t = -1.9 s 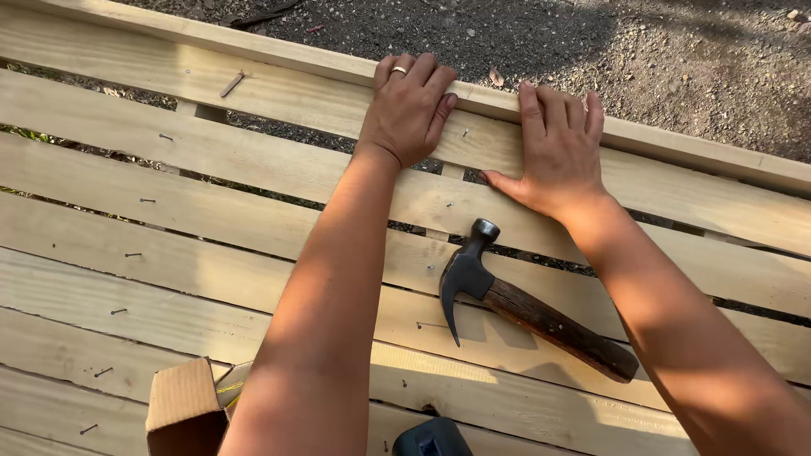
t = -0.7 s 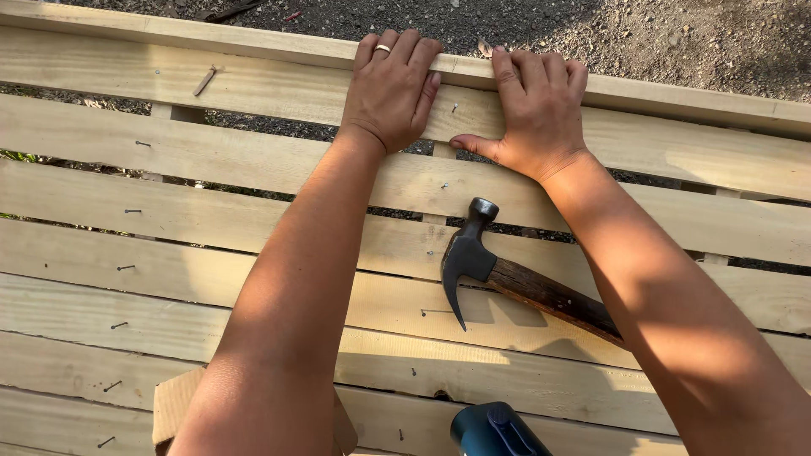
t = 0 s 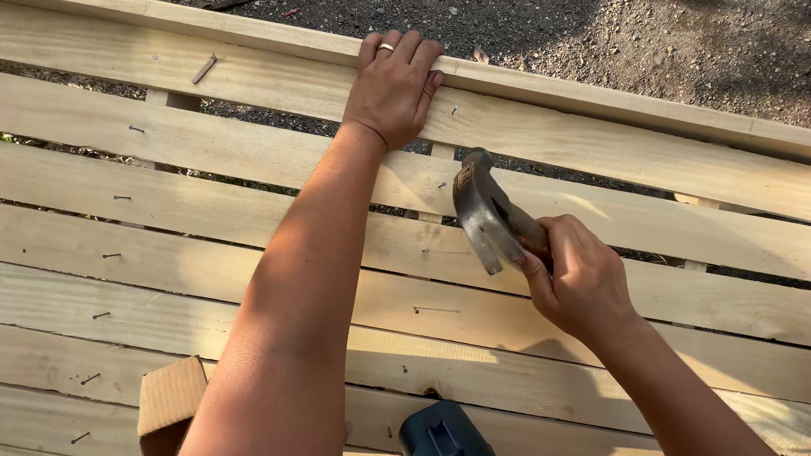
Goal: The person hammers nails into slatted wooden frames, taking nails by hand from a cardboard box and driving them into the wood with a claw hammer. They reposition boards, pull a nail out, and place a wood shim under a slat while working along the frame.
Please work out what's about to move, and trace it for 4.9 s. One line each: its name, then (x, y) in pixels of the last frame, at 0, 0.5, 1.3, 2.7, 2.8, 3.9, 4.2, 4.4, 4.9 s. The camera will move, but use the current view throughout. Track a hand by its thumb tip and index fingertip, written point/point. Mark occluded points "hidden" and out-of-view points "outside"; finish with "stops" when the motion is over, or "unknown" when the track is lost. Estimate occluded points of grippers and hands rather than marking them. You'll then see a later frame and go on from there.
claw hammer with wooden handle: (513, 228) (581, 130) (503, 136) (558, 172) (559, 183) outside outside outside outside
left hand: (436, 74)/(437, 48) (424, 68)/(433, 43) (427, 74)/(438, 48) (441, 221)/(433, 165) (446, 230)/(435, 173) outside outside outside outside
right hand: (520, 252)/(544, 235) (534, 164)/(536, 140) (505, 155)/(527, 171) (537, 197)/(559, 204) (541, 200)/(565, 206) outside outside outside outside

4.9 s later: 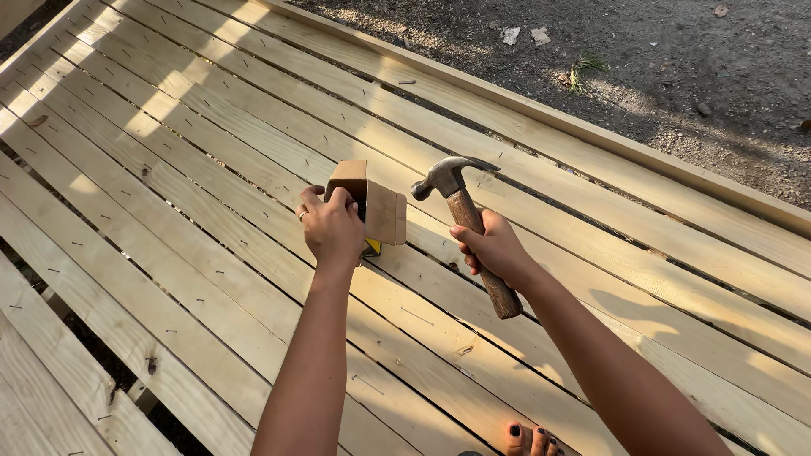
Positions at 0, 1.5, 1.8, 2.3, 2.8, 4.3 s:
claw hammer with wooden handle: (469, 222) (740, 252) (720, 259) (718, 266) (711, 257) (652, 271)
long pale wooden slat: (479, 111) (479, 111) (479, 111) (479, 111) (479, 111) (545, 172)
small steel nail: hidden (684, 146) (710, 140) (709, 170) (706, 173) (701, 170)
left hand: (348, 208)/(345, 205) (683, 150)/(681, 146) (713, 141)/(709, 138) (709, 171)/(708, 166) (707, 174)/(706, 171) (670, 182)/(695, 138)
right hand: (451, 228)/(465, 231) (763, 215)/(761, 220) (744, 219)/(736, 233) (749, 222)/(739, 233) (741, 217)/(741, 229) (707, 198)/(753, 148)

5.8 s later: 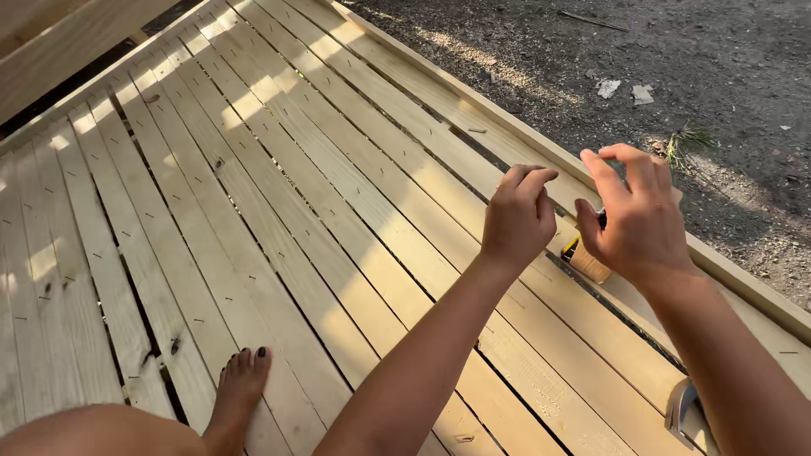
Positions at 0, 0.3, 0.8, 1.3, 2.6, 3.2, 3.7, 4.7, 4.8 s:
claw hammer with wooden handle: (684, 415) (684, 415) (684, 415) (684, 415) (684, 415) (684, 415) (684, 415) outside outside
wedge-shaped wood shim: hidden (51, 450) (51, 450) (44, 448) (623, 159) outside outside (733, 359) (735, 364)
left hand: (541, 190)/(553, 172) (383, 170)/(386, 159) (127, 312)/(116, 300) (119, 371)/(117, 362) (665, 118)/(616, 54) outside (765, 365)/(773, 339) (696, 363)/(722, 358) (694, 364)/(722, 359)
right hand: (584, 204)/(588, 158) (403, 194)/(375, 150) (203, 235)/(153, 207) (212, 243)/(162, 214) (619, 190)/(648, 148) (781, 357)/(805, 332) (710, 384)/(766, 371) outside outside

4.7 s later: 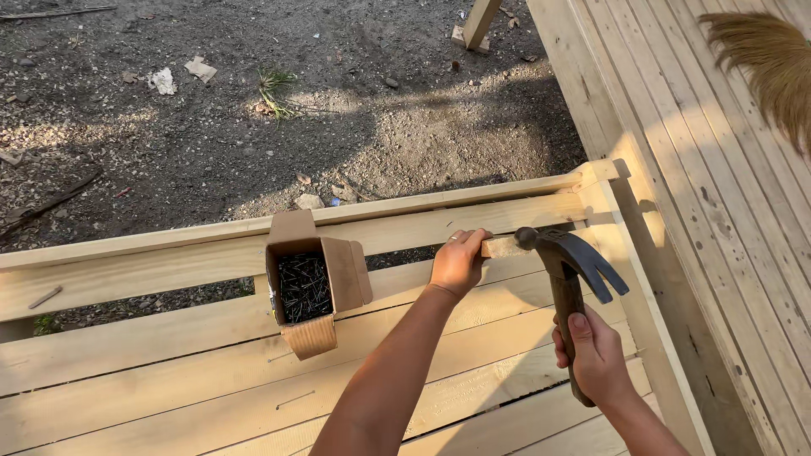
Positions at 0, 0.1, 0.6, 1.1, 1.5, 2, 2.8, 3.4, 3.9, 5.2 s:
claw hammer with wooden handle: (568, 291) (582, 297) (660, 313) (565, 337) (556, 349) stops
wedge-shaped wood shim: (504, 246) (508, 247) (514, 262) (436, 354) (413, 352) stops
long pale wooden slat: (374, 236) (374, 236) (374, 236) (374, 236) (405, 234) (428, 229) (417, 234) (424, 232) (441, 224) (417, 230)
left hand: (483, 254)/(490, 239) (482, 255)/(490, 239) (513, 238)/(488, 207) (468, 312)/(458, 302) (521, 229)/(516, 187) (539, 238)/(526, 174) (540, 239)/(527, 177) (530, 233)/(519, 180) (535, 235)/(526, 180) (546, 244)/(529, 189)
right hand: (576, 314)/(555, 324) (587, 325)/(561, 329) (659, 325)/(624, 332) (569, 368)/(579, 354) (560, 281)/(567, 271) (556, 225)/(555, 179) (548, 277)/(556, 259) (539, 195)/(542, 178) stops

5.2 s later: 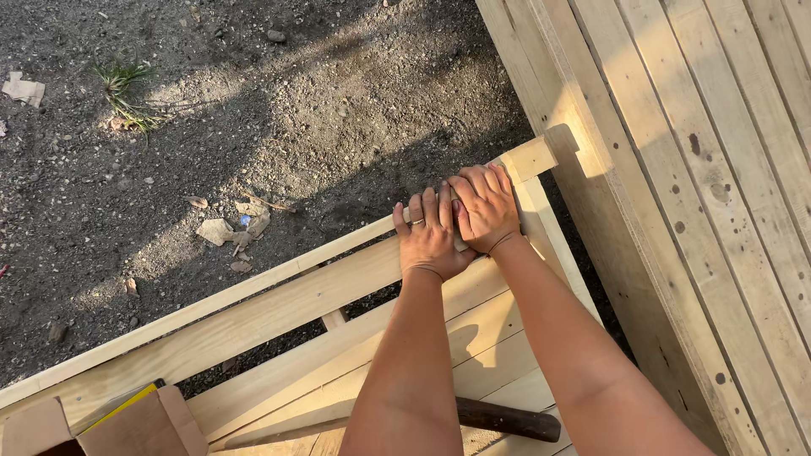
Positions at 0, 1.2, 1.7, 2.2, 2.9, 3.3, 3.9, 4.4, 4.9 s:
claw hammer with wooden handle: (488, 415) (488, 415) (488, 415) (488, 415) (488, 415) (486, 370) (502, 284) (504, 278) (526, 314)
long pale wooden slat: (272, 314) (264, 315) (265, 320) (258, 324) (237, 332) (230, 330) (239, 322) (258, 326) (261, 318)
left hand: (474, 253)/(442, 187) (428, 261)/(389, 223) (429, 261)/(382, 213) (424, 272)/(380, 212) (402, 271)/(376, 241) (352, 305)/(339, 288) (400, 263)/(377, 228) (424, 263)/(387, 213) (422, 266)/(415, 236)
right hand: (455, 206)/(451, 180) (433, 255)/(437, 212) (448, 251)/(443, 205) (441, 252)/(429, 197) (438, 344)/(442, 308) (482, 370)/(488, 343) (495, 294)/(516, 249) (498, 287)/(518, 250) (526, 324)/(539, 285)

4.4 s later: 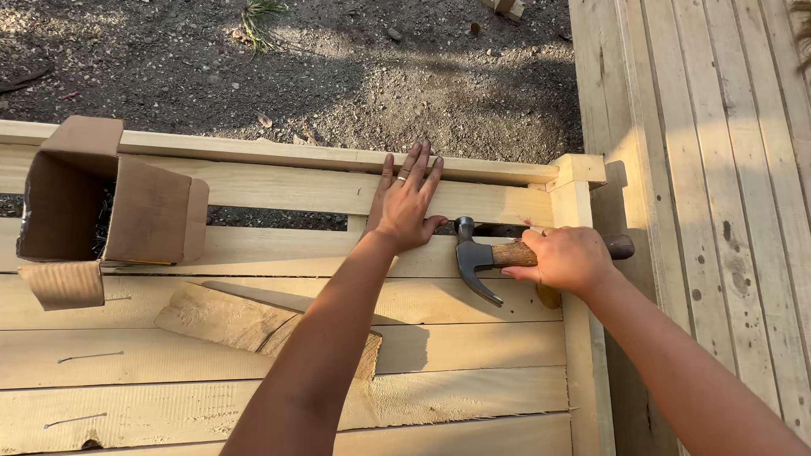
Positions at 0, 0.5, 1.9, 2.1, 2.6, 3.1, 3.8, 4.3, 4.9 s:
claw hammer with wooden handle: (520, 255) (531, 288) (476, 336) stops
long pale wooden slat: (285, 189) (288, 188) (291, 189) (292, 187) (293, 186) (308, 189) (333, 190) stops
left hand: (449, 220)/(441, 152) (444, 225)/(451, 192) (428, 215)/(440, 183) (430, 208)/(446, 177) (516, 237)/(515, 158) (498, 210)/(490, 157) (495, 206)/(486, 165) (499, 195)/(488, 158) (497, 196)/(487, 169)
right hand: (506, 272)/(537, 247) (523, 311)/(548, 278) (529, 212)/(514, 191) (535, 219)/(527, 183) (539, 220)/(567, 155) (519, 193)/(523, 161) (508, 186)/(512, 164) stops

